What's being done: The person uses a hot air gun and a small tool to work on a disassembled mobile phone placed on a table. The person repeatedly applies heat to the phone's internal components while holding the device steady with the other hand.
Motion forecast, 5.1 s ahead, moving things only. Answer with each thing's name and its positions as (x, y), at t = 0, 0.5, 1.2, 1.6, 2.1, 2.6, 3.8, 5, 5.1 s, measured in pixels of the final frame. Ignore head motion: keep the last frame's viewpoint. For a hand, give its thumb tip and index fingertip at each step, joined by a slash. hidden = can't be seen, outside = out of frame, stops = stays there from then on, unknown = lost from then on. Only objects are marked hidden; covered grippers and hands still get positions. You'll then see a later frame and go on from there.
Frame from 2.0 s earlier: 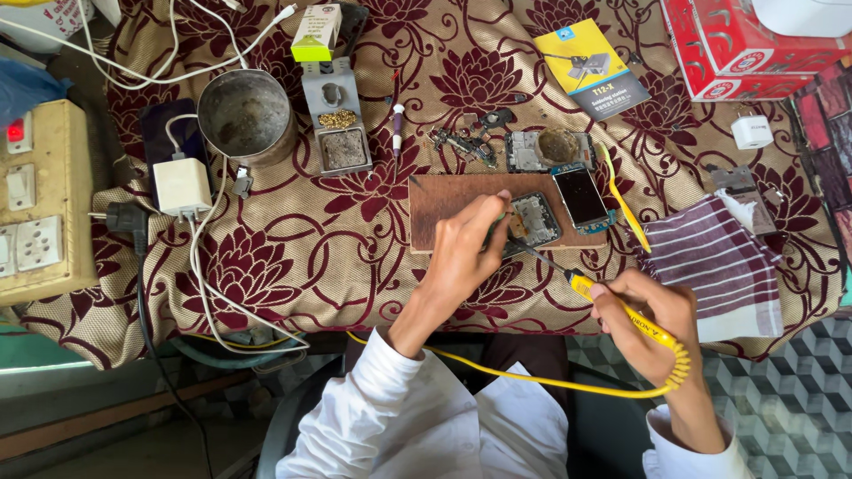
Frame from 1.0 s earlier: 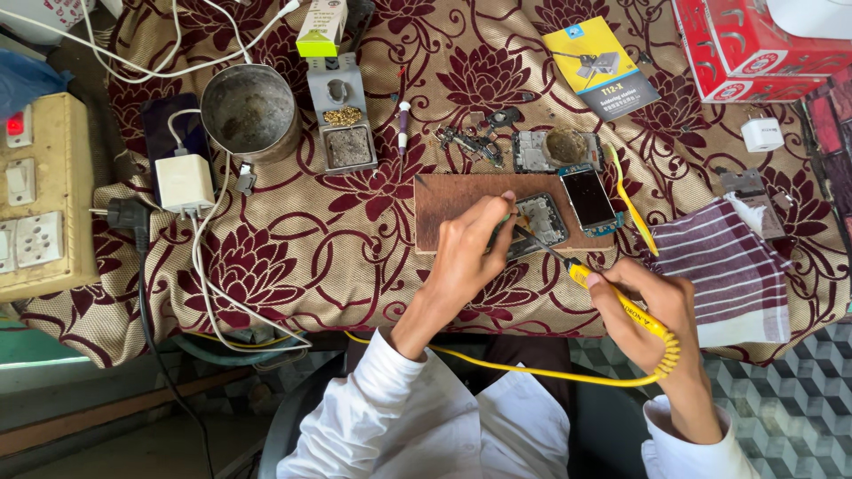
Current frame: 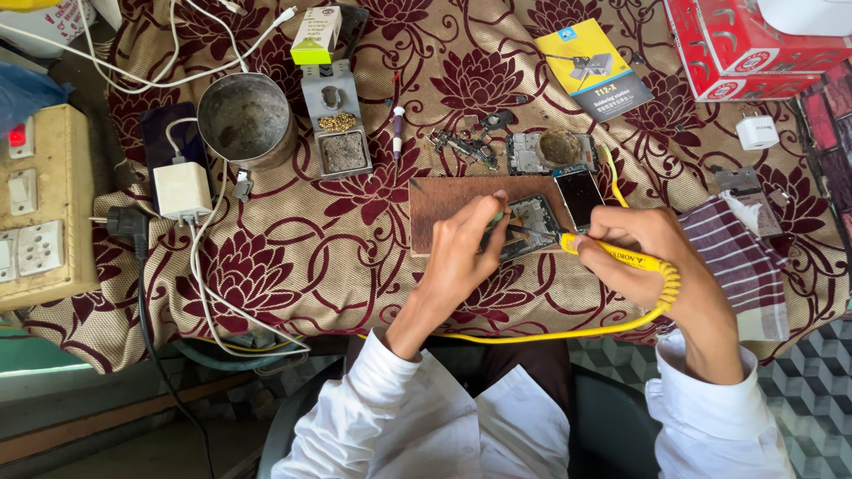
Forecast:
yellow soldering iron: (606, 251) (603, 247) (622, 252) (615, 253) (623, 289) (614, 294) (609, 283) stops
small green-handled screwdriver: (495, 222) (495, 221) (495, 224) (497, 220) (495, 222) (495, 223) (493, 222) (487, 201) (487, 200)
left hand: (503, 218)/(502, 203) (504, 219)/(503, 204) (505, 218)/(505, 203) (505, 220)/(505, 203) (502, 220)/(501, 205) (503, 220)/(500, 205) (503, 221)/(499, 205) (496, 202)/(488, 193) (495, 201)/(486, 195)
right hand: (580, 249)/(604, 260) (582, 244)/(610, 254) (604, 242)/(618, 259) (594, 243)/(612, 260) (607, 278)/(615, 286) (601, 279)/(614, 295) (595, 271)/(607, 289) stops

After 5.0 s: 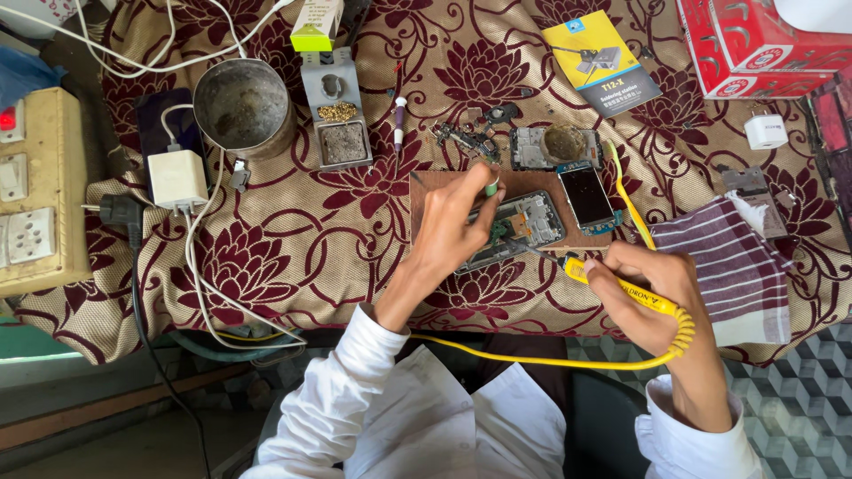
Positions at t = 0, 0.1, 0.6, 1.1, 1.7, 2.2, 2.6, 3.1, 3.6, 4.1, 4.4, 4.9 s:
left hand: (498, 195)/(490, 185) (496, 194)/(488, 187) (499, 195)/(494, 183) (505, 197)/(503, 180) (507, 197)/(506, 179) (506, 196)/(503, 180) (506, 196)/(504, 178) (509, 196)/(508, 174) stops
right hand: (594, 273)/(612, 290) (593, 273)/(613, 290) (593, 273)/(612, 290) (592, 280)/(607, 293) (601, 273)/(611, 288) (601, 274)/(612, 291) (585, 275)/(605, 293) (587, 278)/(606, 293) (583, 280)/(604, 297) (583, 282)/(602, 300) (579, 283)/(599, 300) (586, 273)/(604, 291)

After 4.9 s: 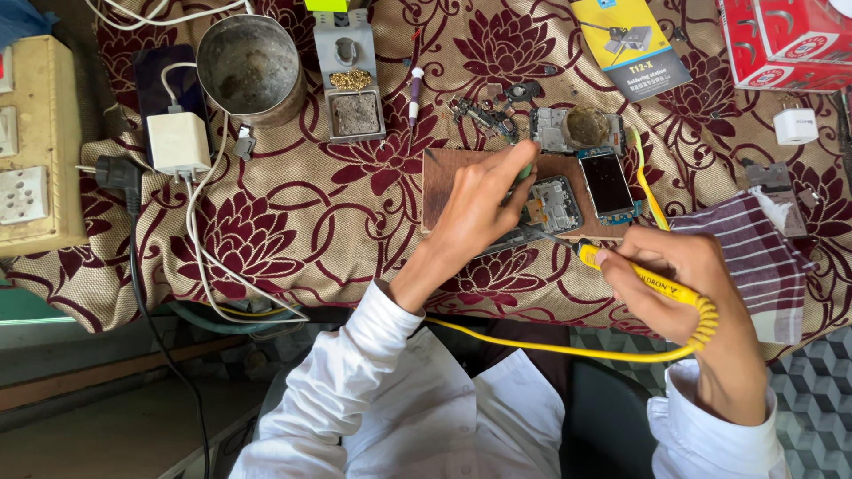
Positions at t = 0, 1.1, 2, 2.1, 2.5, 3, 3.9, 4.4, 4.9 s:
yellow soldering iron: (626, 270) (663, 285) (635, 283) (634, 280) (628, 274) (628, 277) (629, 284) (633, 274) (667, 283)
right hand: (607, 265)/(624, 284) (653, 274)/(654, 291) (621, 269)/(635, 291) (622, 267)/(632, 288) (606, 266)/(624, 284) (605, 268)/(627, 287) (607, 277)/(630, 298) (618, 262)/(633, 287) (660, 265)/(664, 291)

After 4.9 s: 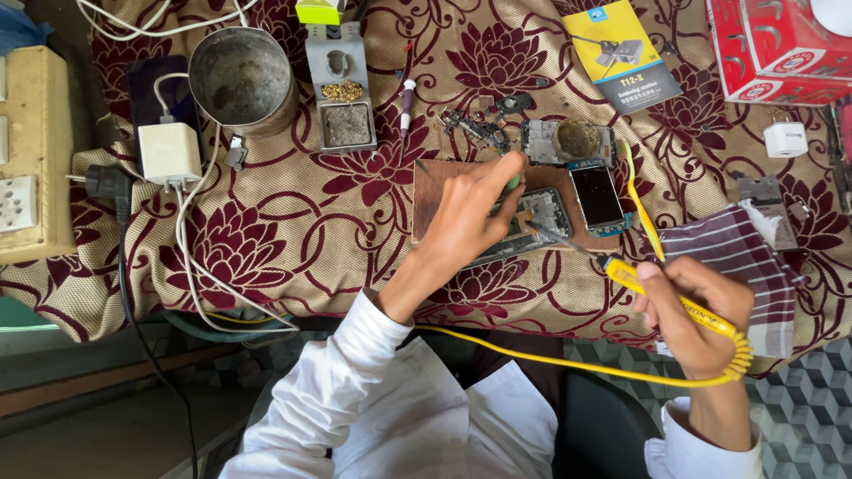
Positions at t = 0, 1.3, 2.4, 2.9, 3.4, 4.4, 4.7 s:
yellow soldering iron: (652, 289) (658, 187) (631, 307) (621, 307) stops
right hand: (646, 271)/(649, 297) (650, 171)/(652, 184) (624, 292)/(629, 303) (614, 290)/(622, 305) stops

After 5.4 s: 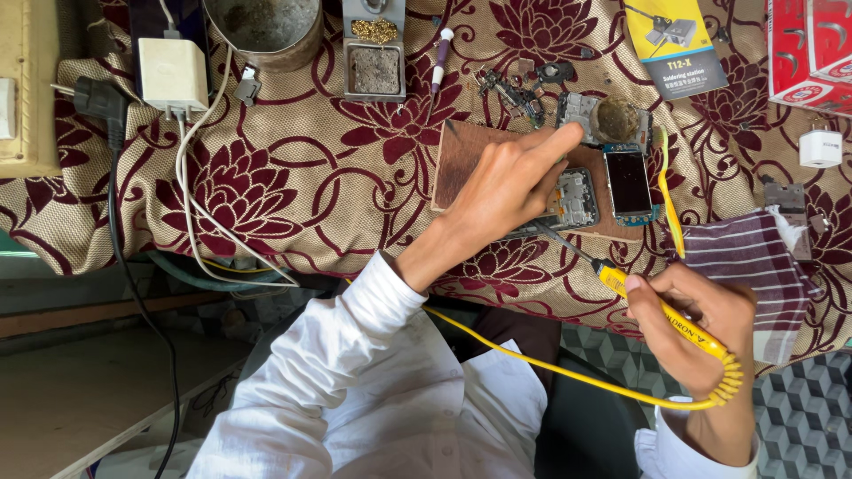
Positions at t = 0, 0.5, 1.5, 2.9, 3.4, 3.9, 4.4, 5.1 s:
yellow soldering iron: (642, 302) (644, 300) (646, 301) (643, 301) (643, 298) (642, 292) (640, 288) (655, 267)
right hand: (634, 283)/(643, 304) (635, 284)/(642, 304) (636, 285)/(643, 304) (636, 285)/(642, 305) (636, 280)/(644, 309) (631, 269)/(649, 300) (623, 276)/(643, 294) (647, 249)/(663, 285)

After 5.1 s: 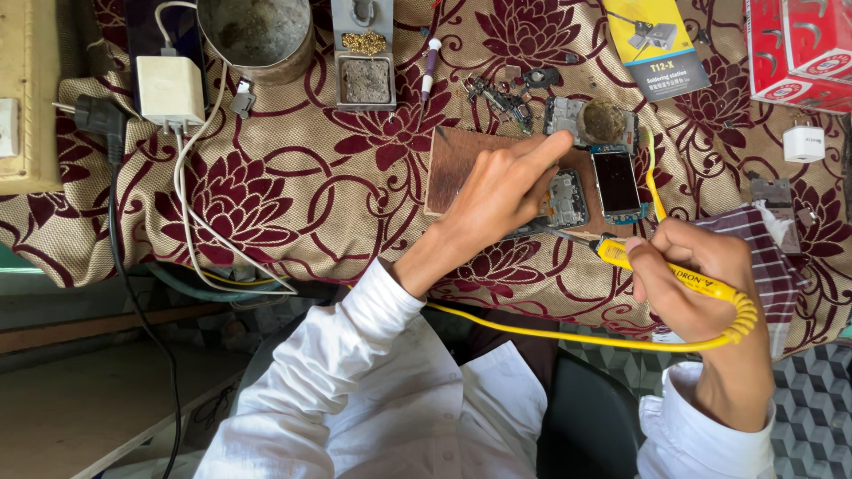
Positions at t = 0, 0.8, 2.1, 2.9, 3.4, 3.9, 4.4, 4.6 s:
yellow soldering iron: (644, 263) (656, 279) (637, 289) (637, 279) stops
right hand: (636, 246)/(653, 281) (651, 264)/(657, 284) (625, 274)/(646, 297) (623, 268)/(643, 291) (625, 272)/(641, 292) (615, 273)/(635, 292) (625, 265)/(645, 288) (630, 270)/(645, 290)

